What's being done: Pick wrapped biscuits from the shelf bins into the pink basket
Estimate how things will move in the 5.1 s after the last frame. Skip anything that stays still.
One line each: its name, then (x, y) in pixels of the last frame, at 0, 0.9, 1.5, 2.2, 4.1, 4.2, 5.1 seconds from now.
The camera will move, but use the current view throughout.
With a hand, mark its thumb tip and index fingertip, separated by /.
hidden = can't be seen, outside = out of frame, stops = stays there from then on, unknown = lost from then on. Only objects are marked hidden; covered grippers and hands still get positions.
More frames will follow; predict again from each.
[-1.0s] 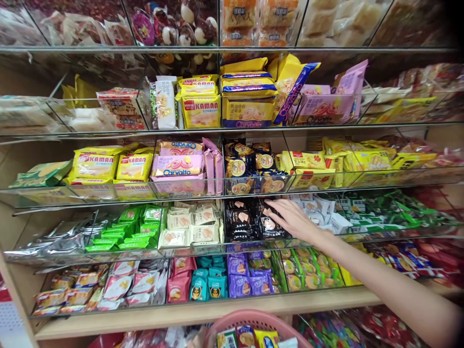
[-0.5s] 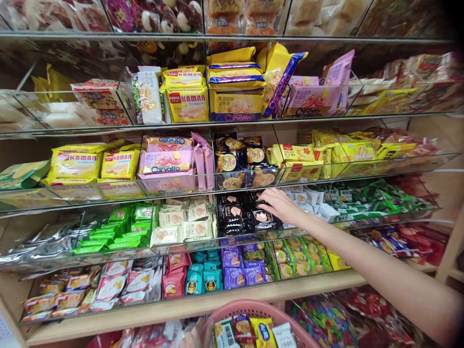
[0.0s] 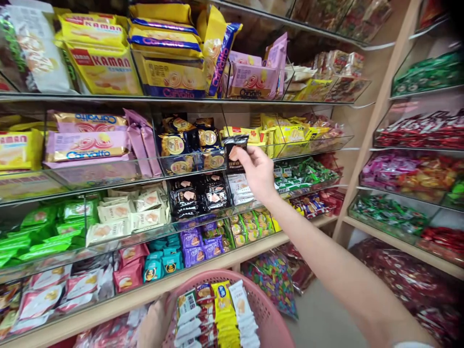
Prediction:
black wrapped biscuit packet: (236, 154) (247, 151) (229, 169) (230, 171) outside (434, 344) outside
left hand: (170, 306)/(174, 295) (336, 328)/(317, 308) (361, 337)/outside (347, 343)/outside unknown
right hand: (240, 151)/(236, 153) (253, 145)/(246, 151) (232, 162)/(228, 169) (235, 165)/(231, 172) (442, 345)/(439, 342) (433, 334)/(429, 329) (277, 342)/outside

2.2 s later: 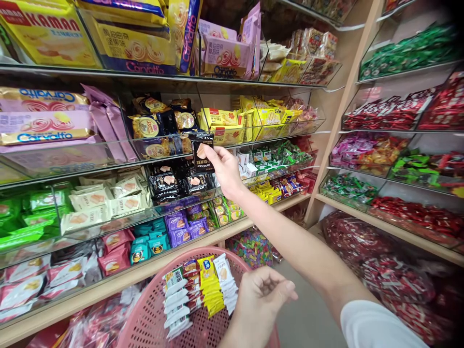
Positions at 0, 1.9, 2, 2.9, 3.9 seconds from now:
black wrapped biscuit packet: (202, 152) (370, 286) (365, 280) (255, 303) (240, 338)
right hand: (206, 146)/(205, 154) (370, 280)/(368, 278) (365, 273)/(363, 270) (248, 293)/(251, 302) (270, 296)/(267, 292)

